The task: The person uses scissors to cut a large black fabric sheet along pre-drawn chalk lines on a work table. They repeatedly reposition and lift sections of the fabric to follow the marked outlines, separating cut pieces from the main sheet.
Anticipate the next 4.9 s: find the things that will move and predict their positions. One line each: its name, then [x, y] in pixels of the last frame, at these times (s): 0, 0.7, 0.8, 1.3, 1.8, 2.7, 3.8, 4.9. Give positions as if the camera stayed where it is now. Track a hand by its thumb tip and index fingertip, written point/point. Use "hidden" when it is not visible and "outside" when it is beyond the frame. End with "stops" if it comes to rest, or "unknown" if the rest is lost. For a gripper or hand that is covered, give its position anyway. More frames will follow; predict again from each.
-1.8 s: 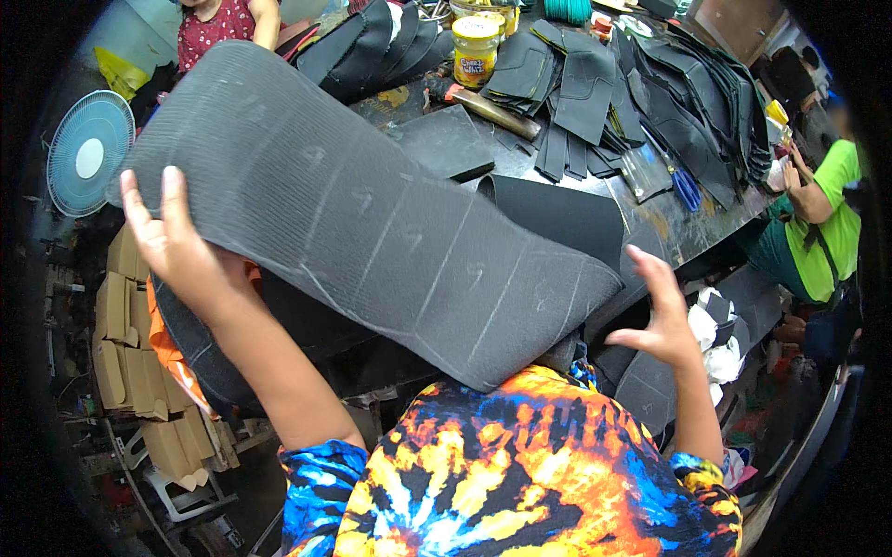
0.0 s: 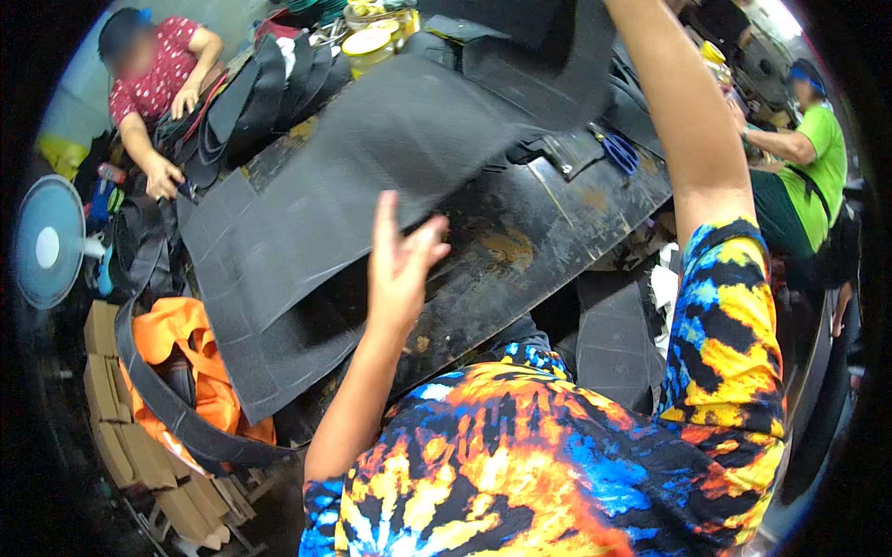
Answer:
long chalk-marked black fabric sheet: hidden [482, 188] [482, 188] [481, 188] [474, 207] [479, 181] [484, 191] [477, 199]
blue-handled scissors: [610, 142] [642, 165] [641, 168] [668, 203] [570, 109] [549, 308] [504, 320] [446, 277]
left hand: [425, 233]/[385, 195] [303, 286]/[281, 269] [312, 283]/[289, 268] [320, 296]/[317, 279] [376, 316]/[369, 292] [418, 272]/[399, 244] [420, 273]/[386, 239] [403, 288]/[369, 249]

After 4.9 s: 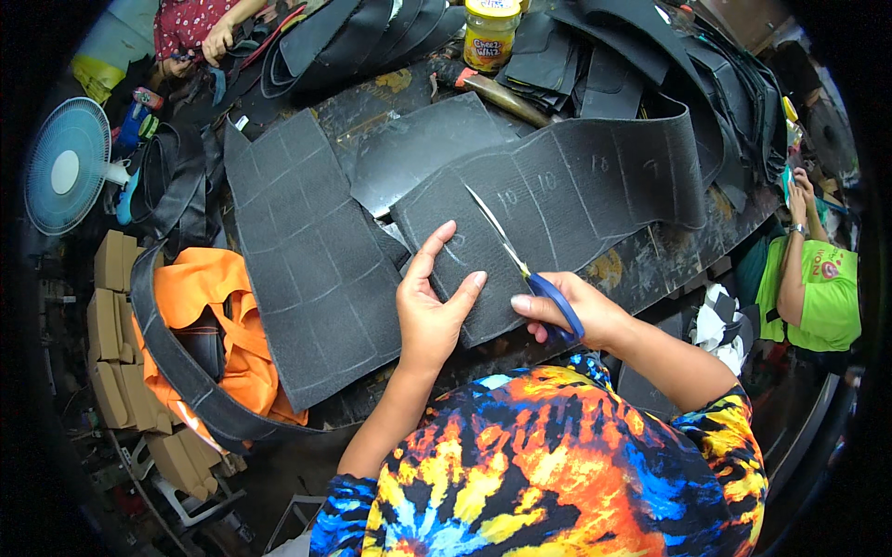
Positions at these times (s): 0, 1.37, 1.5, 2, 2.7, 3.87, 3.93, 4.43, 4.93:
long chalk-marked black fabric sheet: [557, 195] [581, 174] [581, 174] [581, 174] [581, 174] [581, 174] [581, 174] [581, 174] [580, 189]
blue-handled scissors: [527, 272] [545, 305] [546, 312] [544, 316] [534, 318] [499, 322] [498, 322] [567, 325] [597, 322]
black fabric piece with loop mark: hidden [407, 227] [432, 230] [453, 256] [461, 297] [408, 369] [411, 369] [335, 297] [333, 296]
left hand: [484, 276]/[454, 227] [444, 238]/[410, 192] [467, 247]/[429, 193] [485, 276]/[452, 213] [466, 278]/[433, 222] [428, 368]/[430, 336] [432, 368]/[435, 335] [337, 260]/[327, 241] [476, 237]/[476, 212]
right hand: [511, 298]/[517, 310] [543, 358]/[537, 332] [540, 368]/[542, 339] [526, 355]/[544, 345] [512, 351]/[513, 335] [509, 357]/[514, 349] [509, 361]/[515, 348] [577, 359]/[586, 359] [585, 351]/[590, 357]

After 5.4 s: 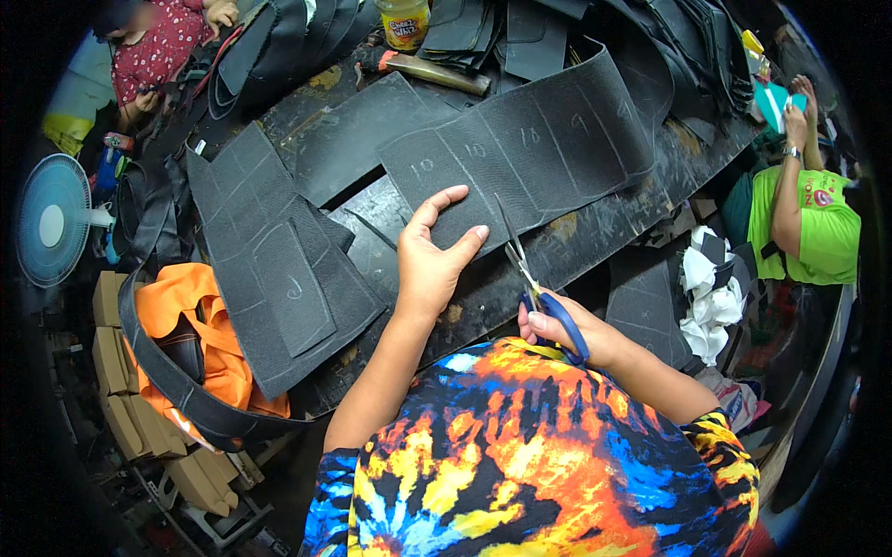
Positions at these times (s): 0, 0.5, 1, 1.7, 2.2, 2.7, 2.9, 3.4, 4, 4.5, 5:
long chalk-marked black fabric sheet: [530, 156] [529, 158] [532, 175] [520, 169] [543, 157] stops
blue-handled scissors: [535, 290] [524, 276] [526, 255] [473, 229] [489, 280] [480, 279] [482, 281] [529, 247] [534, 256] [544, 249] [553, 243]
black fabric piece with loop mark: [293, 288] [293, 288] [293, 288] [293, 288] [293, 288] [293, 288] [293, 288] [293, 288] [293, 288] [295, 247] [332, 149]
black fabric piece marked 10: hidden hidden hidden hidden [381, 312] [391, 325] [385, 328] [247, 266] [264, 249] [272, 263] [257, 203]
left hand: [484, 232]/[466, 195] [486, 247]/[464, 203] [452, 209]/[428, 162] [441, 236]/[417, 190] [397, 300]/[398, 248] [408, 322]/[417, 271] [405, 327]/[415, 275] [224, 243]/[205, 214] [252, 221]/[242, 195] [268, 234]/[236, 210] [255, 178]/[223, 165]
right hand: [527, 317]/[523, 322] [508, 310]/[517, 319] [527, 283]/[522, 309] [459, 264]/[457, 268] [496, 327]/[506, 303] [486, 325]/[502, 307] [487, 319]/[503, 309] [526, 287]/[543, 283] [537, 295]/[550, 292] [544, 284]/[551, 285] [554, 280]/[554, 284]

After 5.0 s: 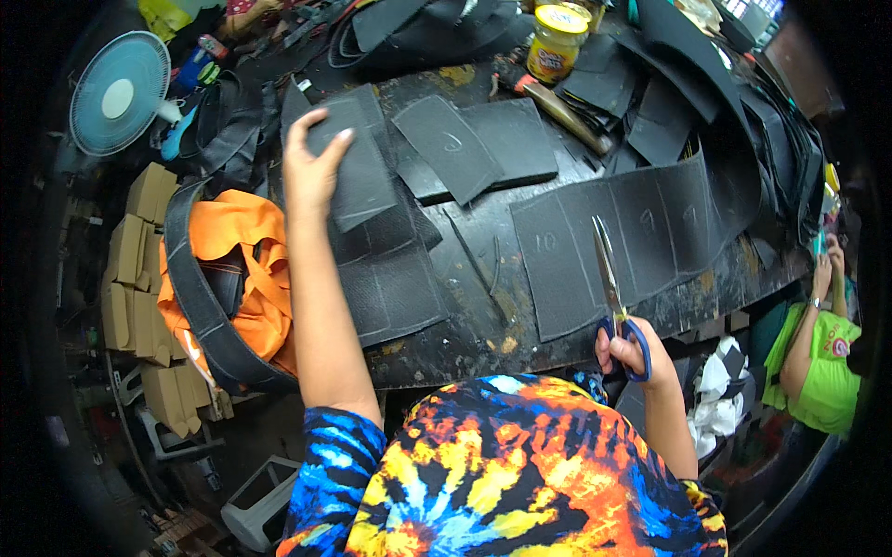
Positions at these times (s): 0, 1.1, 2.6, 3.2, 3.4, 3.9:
long chalk-marked black fabric sheet: [634, 234] [633, 236] [635, 230] [670, 251] stops
blue-handled scissors: [617, 312] [609, 363] [580, 295] [606, 289] [616, 254] [573, 338]
black fabric piece marked 10: [351, 164] [353, 204] stops
second black fabric piece marked 10: hidden hidden hidden [550, 341] [520, 313] [478, 313]
left hand: [361, 140]/[331, 113] [561, 302]/[560, 256] [543, 293]/[530, 241] [529, 325]/[499, 215] [529, 331]/[523, 216] [478, 315]/[487, 269]
right hand: [608, 345]/[603, 347] [598, 390]/[595, 395] [564, 325]/[565, 332] [584, 342]/[572, 304] [591, 316]/[595, 297] [564, 383]/[575, 368]

